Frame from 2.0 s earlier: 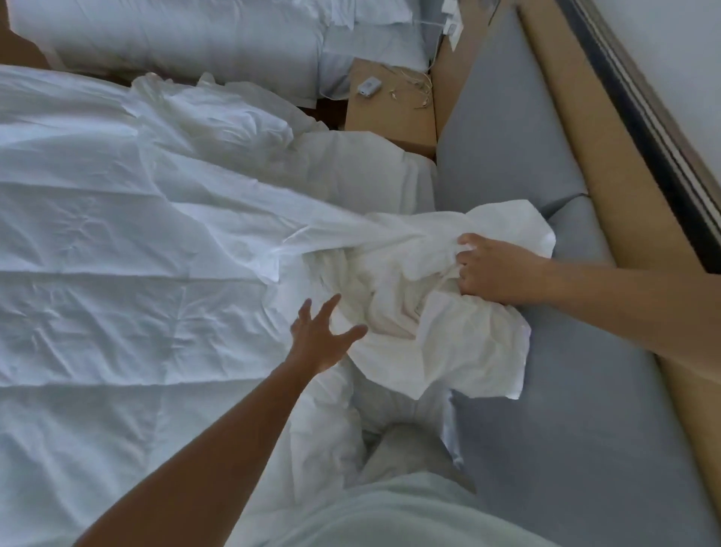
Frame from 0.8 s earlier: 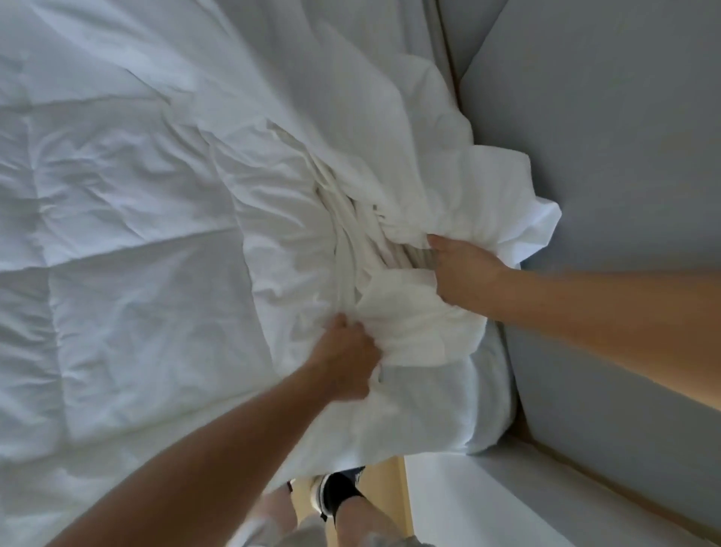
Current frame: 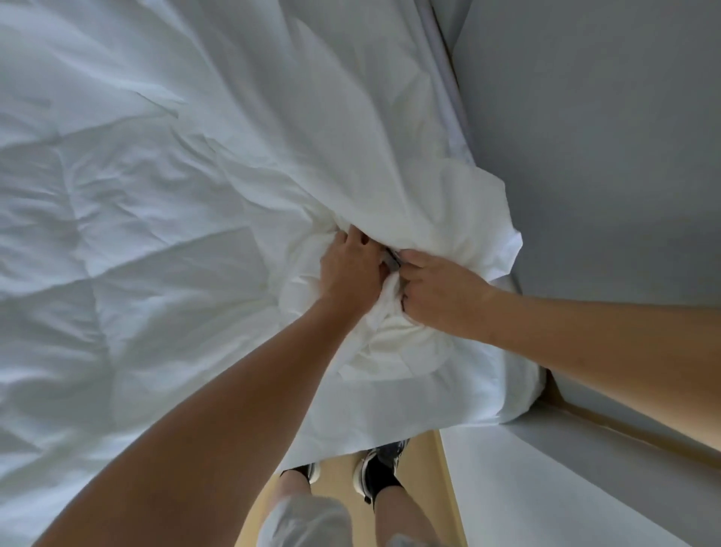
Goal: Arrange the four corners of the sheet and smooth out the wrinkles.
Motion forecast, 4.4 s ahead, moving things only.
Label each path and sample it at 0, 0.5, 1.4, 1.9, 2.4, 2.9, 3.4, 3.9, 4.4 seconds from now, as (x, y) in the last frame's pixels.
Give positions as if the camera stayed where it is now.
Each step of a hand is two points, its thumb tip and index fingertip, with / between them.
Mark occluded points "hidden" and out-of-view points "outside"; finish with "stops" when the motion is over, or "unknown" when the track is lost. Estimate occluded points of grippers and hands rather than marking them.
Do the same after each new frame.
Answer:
white duvet cover sheet: (360, 158) (343, 156) (337, 167) (344, 174) (342, 174) (345, 180) (354, 181) (345, 181) (348, 150)
white quilted duvet: (141, 271) (133, 257) (147, 260) (152, 259) (149, 260) (157, 262) (149, 262) (138, 253) (140, 235)
left hand: (386, 262)/(375, 245) (421, 230)/(405, 271) (367, 256)/(373, 269) (365, 262)/(372, 271) (364, 261)/(373, 271) (430, 240)/(408, 260) (361, 314)/(374, 258) (337, 290)/(340, 262) (373, 241)/(384, 246)
right hand: (440, 292)/(436, 288) (429, 287)/(426, 293) (395, 309)/(412, 294) (383, 314)/(409, 297) (405, 289)/(403, 278) (359, 287)/(374, 275) (412, 299)/(403, 283) (433, 286)/(403, 278) (445, 264)/(404, 252)

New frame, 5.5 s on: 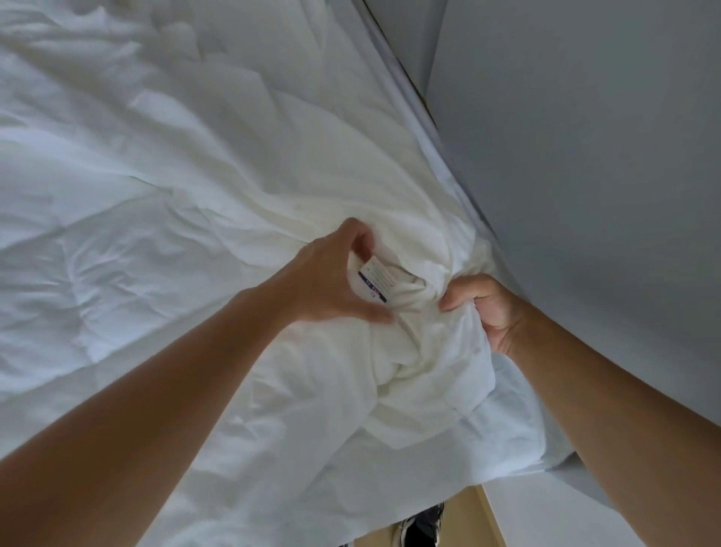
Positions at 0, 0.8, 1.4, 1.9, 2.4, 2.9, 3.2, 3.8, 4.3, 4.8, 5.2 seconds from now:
white duvet cover sheet: (327, 180) (325, 190) (337, 218) (337, 224) (320, 213) (282, 236) (252, 248) (271, 271) (278, 255) (258, 279) (274, 277)
white quilted duvet: (130, 299) (132, 310) (135, 339) (141, 347) outside stops
left hand: (396, 317)/(376, 249) (383, 297)/(368, 284) (377, 307)/(387, 293) (396, 298)/(389, 281) (377, 291)/(321, 287) (251, 433)/(248, 431) (141, 478)/(99, 485) (313, 407)/(314, 386) (211, 448)/(227, 437) (400, 405)/(388, 375) (328, 431)/(329, 432)
right hand: (442, 312)/(398, 296) (438, 322)/(396, 312) (459, 319)/(415, 307) (424, 337)/(431, 352) (396, 361)/(395, 339) (422, 332)/(426, 352) (436, 336)/(442, 351) (412, 347)/(410, 359) (435, 344)/(446, 362) (424, 344)/(450, 365) (417, 356)/(442, 372)

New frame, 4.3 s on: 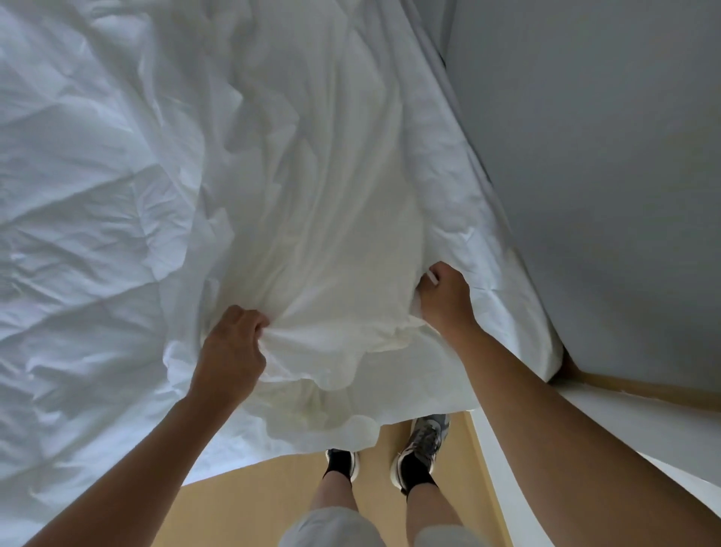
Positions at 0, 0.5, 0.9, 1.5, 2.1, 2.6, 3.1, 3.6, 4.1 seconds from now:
white duvet cover sheet: (299, 192) (282, 209) (294, 208) (295, 213) (286, 214) (268, 216) (263, 221) (281, 231) (270, 224)
left hand: (244, 334)/(255, 328) (386, 315)/(379, 293) (330, 331)/(331, 331) (325, 330)/(334, 321) (336, 287)/(319, 285) (292, 302)/(269, 299) (331, 306)/(314, 280) (352, 331)/(300, 299) (189, 312)/(182, 329)
right hand: (424, 277)/(430, 289) (414, 275)/(434, 292) (407, 284)/(426, 297) (385, 309)/(404, 304) (395, 265)/(406, 268) (421, 257)/(419, 267) (360, 284)/(387, 297) (413, 272)/(423, 289) (374, 269)/(411, 288)

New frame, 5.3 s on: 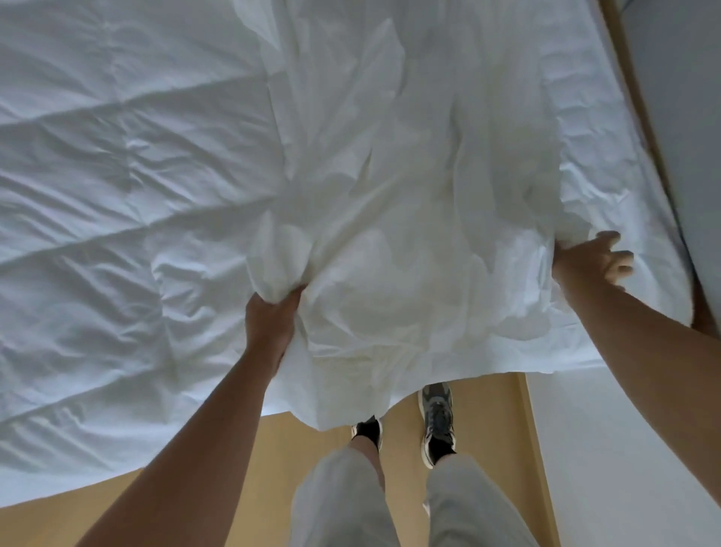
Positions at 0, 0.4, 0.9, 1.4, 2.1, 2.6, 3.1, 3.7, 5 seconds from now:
white duvet cover sheet: (406, 186) (415, 196) (412, 193) (363, 189) (328, 201) (288, 178) (276, 184) (243, 184) (134, 203)
left hand: (305, 283)/(290, 281) (391, 333)/(372, 316) (308, 317)/(310, 345) (168, 331)/(181, 346) (246, 288)/(253, 293) (208, 241)/(241, 259) (197, 244)/(223, 225) (132, 177)/(143, 188) outside/(66, 327)
right hand: (553, 244)/(597, 247) (451, 249)/(445, 266) (499, 221)/(493, 231) (497, 236)/(511, 252) (218, 216)/(290, 219) (286, 254)/(306, 241) (284, 207)/(298, 204) (104, 270)/(128, 277) (59, 321)/(111, 314)

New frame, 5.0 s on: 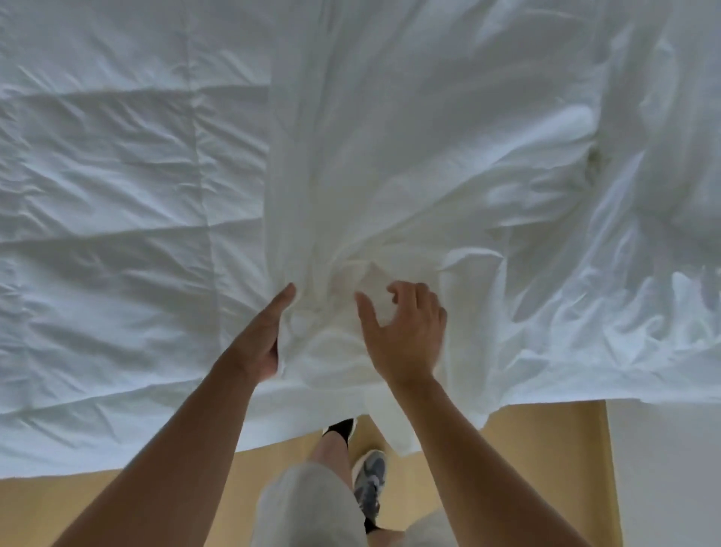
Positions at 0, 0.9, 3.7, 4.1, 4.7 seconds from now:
white duvet cover sheet: (462, 192) (527, 316) hidden hidden (484, 256)
left hand: (307, 287)/(324, 298) (371, 412)/(386, 423) unknown
right hand: (361, 293)/(388, 293) (368, 469)/(363, 477) unknown

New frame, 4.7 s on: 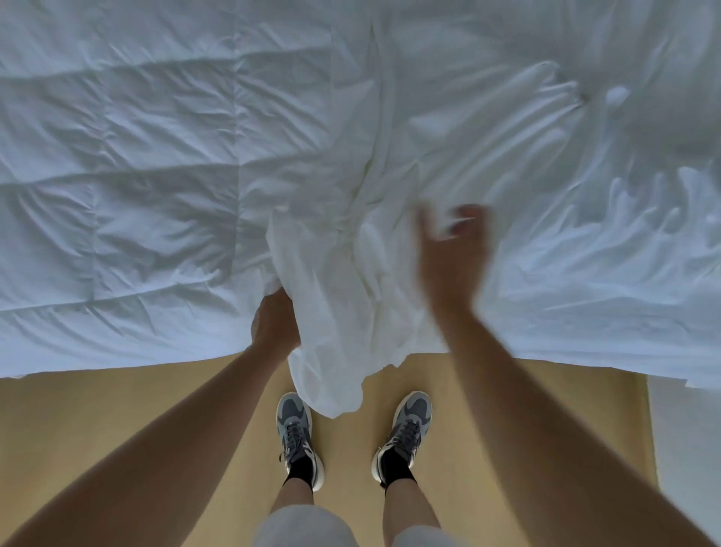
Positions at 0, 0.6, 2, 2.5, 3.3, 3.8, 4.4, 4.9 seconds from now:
white duvet cover sheet: (473, 169) (451, 180) (431, 198) (425, 203) (421, 206) (436, 167) (400, 131) (330, 106)
white quilted duvet: (146, 180) (146, 180) (146, 180) (161, 222) (168, 228) (158, 165) stops
left hand: (301, 308)/(302, 307) (214, 320)/(230, 304) (268, 253)/(285, 229) (310, 311)/(312, 275) (275, 316)/(274, 318) (330, 191)/(332, 223) (230, 215)/(234, 229) (229, 62)/(235, 82)
right hand: (419, 200)/(457, 209) (475, 250)/(480, 253) (324, 259)/(322, 228) (349, 252)/(344, 242) (340, 266)/(333, 267) (348, 235)/(348, 239) (225, 116)/(288, 135) (197, 148)/(203, 150)

